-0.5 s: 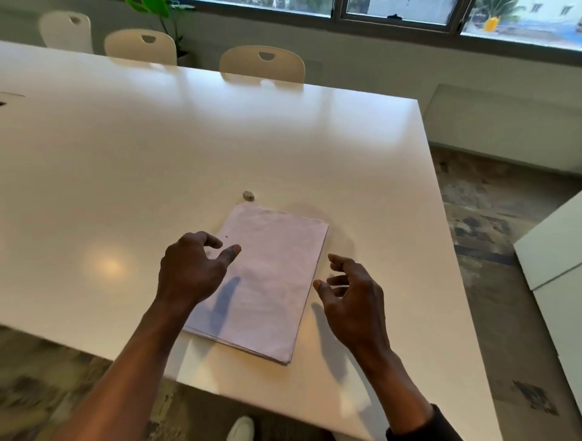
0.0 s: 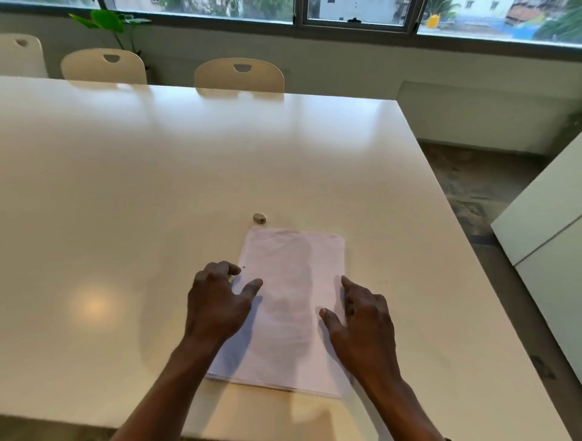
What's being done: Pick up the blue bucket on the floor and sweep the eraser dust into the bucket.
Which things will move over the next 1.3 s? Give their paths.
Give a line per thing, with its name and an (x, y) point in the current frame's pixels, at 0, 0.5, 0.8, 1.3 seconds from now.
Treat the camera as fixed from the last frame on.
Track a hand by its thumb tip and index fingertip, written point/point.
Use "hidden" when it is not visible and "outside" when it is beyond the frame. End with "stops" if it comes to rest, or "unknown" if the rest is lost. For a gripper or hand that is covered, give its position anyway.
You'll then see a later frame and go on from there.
right hand: (324, 310)/(344, 276) (318, 311)/(339, 280) (319, 315)/(334, 285) (324, 313)/(337, 288)

